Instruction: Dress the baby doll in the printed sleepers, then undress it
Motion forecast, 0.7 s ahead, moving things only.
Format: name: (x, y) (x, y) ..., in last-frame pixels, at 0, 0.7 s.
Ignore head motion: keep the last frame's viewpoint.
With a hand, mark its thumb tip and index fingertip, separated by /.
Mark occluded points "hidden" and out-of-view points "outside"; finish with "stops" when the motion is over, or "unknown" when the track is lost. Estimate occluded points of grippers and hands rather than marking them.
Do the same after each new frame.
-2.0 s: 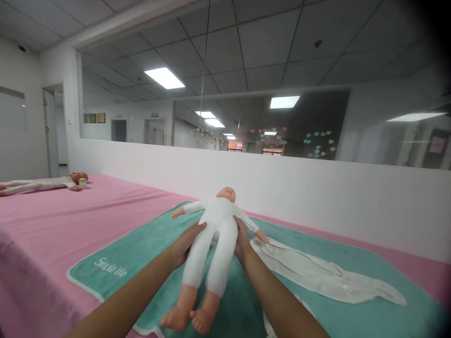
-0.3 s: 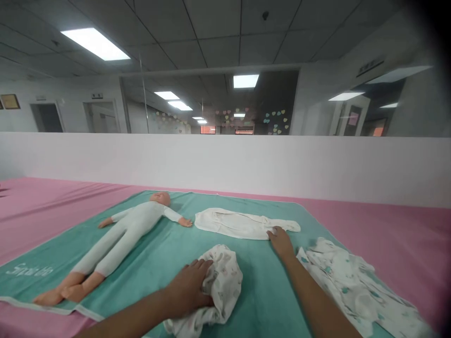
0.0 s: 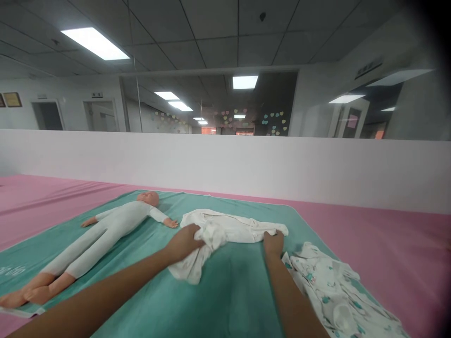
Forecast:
crumpled white baby garment: (199, 248) (205, 224)
left hand: (203, 242)/(200, 241) (205, 216)/(202, 214)
right hand: (262, 232)/(270, 226) (271, 223)/(268, 224)

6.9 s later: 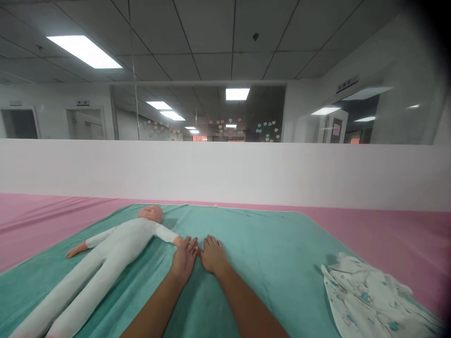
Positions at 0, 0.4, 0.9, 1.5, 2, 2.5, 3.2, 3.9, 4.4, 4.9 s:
white baby top with teal print: (361, 299) (361, 299) (361, 299) (361, 299) (361, 299) (361, 299) (385, 323) (281, 251) (264, 255) (251, 259)
right hand: (201, 247)/(206, 239) (245, 237)/(249, 232) (287, 238)/(290, 234) (289, 244)/(296, 238) (280, 279)/(274, 261) outside/(333, 306) (359, 268)/(366, 278) (282, 196)/(283, 208) unknown

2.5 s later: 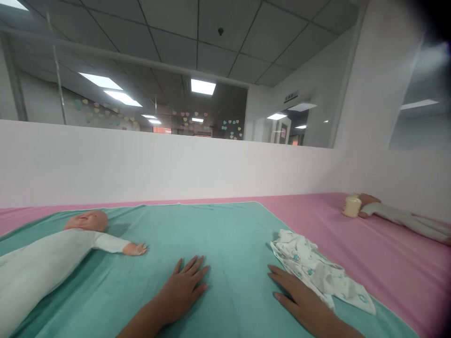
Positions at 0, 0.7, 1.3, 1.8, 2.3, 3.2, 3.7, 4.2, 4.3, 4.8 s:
white baby top with teal print: (302, 261) (300, 274) (233, 238) (220, 245) (209, 250) (201, 257) (213, 257) (198, 275) (197, 276) (202, 249)
left hand: (205, 285)/(212, 267) (206, 287)/(212, 270) (218, 286)/(199, 240) unknown
right hand: (281, 293)/(272, 272) (289, 240)/(292, 246) (236, 189)/(237, 200) unknown

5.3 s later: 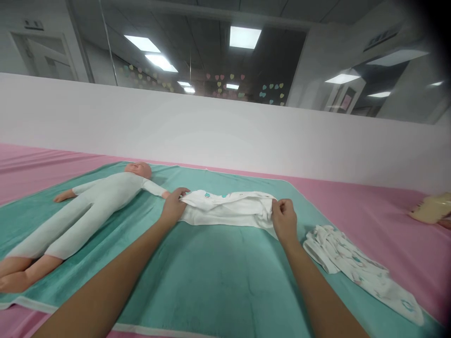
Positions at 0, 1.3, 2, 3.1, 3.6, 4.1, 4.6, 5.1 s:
white baby top with teal print: (227, 209) (226, 229) (220, 218) (231, 215) stops
left hand: (186, 200)/(190, 192) (191, 194)/(194, 195) (192, 193)/(193, 192) (199, 207)/(208, 199) (224, 233)/(230, 228) (229, 237)/(227, 241) (230, 230)/(228, 235) (229, 229)/(228, 235)
right hand: (276, 201)/(276, 206) (269, 202)/(268, 209) (253, 197)/(253, 201) (272, 199)/(268, 196) (272, 202)/(273, 201) unknown

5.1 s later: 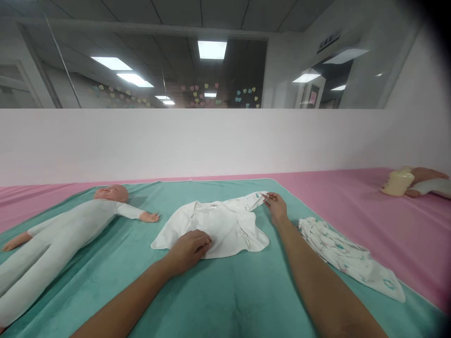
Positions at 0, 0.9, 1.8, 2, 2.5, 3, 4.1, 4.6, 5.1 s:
left hand: (210, 244)/(211, 250) (209, 245)/(212, 249) (209, 244)/(212, 249) (210, 244)/(212, 249) (209, 244)/(212, 249) (209, 244)/(212, 249) (237, 265)/(242, 246) (270, 244)/(258, 232) (262, 242)/(262, 243)
right hand: (267, 198)/(267, 195) (249, 208)/(249, 206) (269, 203)/(270, 202) (271, 202)/(272, 201) (270, 201)/(269, 198) (240, 209)/(238, 205) (237, 213)/(240, 212) (239, 210)/(245, 213) (248, 201)/(248, 203)

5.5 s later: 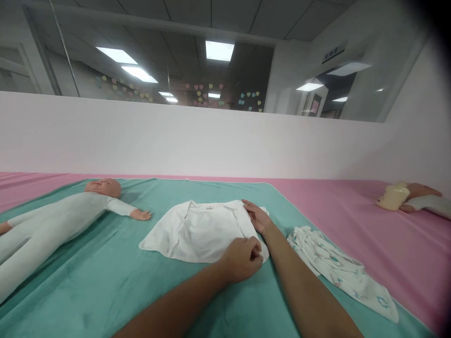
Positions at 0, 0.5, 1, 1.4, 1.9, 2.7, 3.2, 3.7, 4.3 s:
white baby top with teal print: (207, 231) (208, 232) (207, 233) (208, 233) (207, 233) (202, 233) (195, 237) (193, 237) (199, 235)
left hand: (257, 257)/(259, 254) (265, 262)/(261, 265) (261, 249)/(262, 265) (261, 250)/(256, 265) (258, 254)/(255, 260) (238, 242)/(239, 243) (158, 229)/(152, 227) (155, 224)/(153, 227) (161, 224)/(162, 220)
right hand: (245, 206)/(243, 201) (239, 210)/(238, 213) (237, 211)/(237, 211) (237, 210)/(234, 209) (240, 215)/(232, 208) (224, 216)/(225, 209) (224, 215)/(227, 209) (190, 218)/(193, 213) (183, 223)/(190, 215)

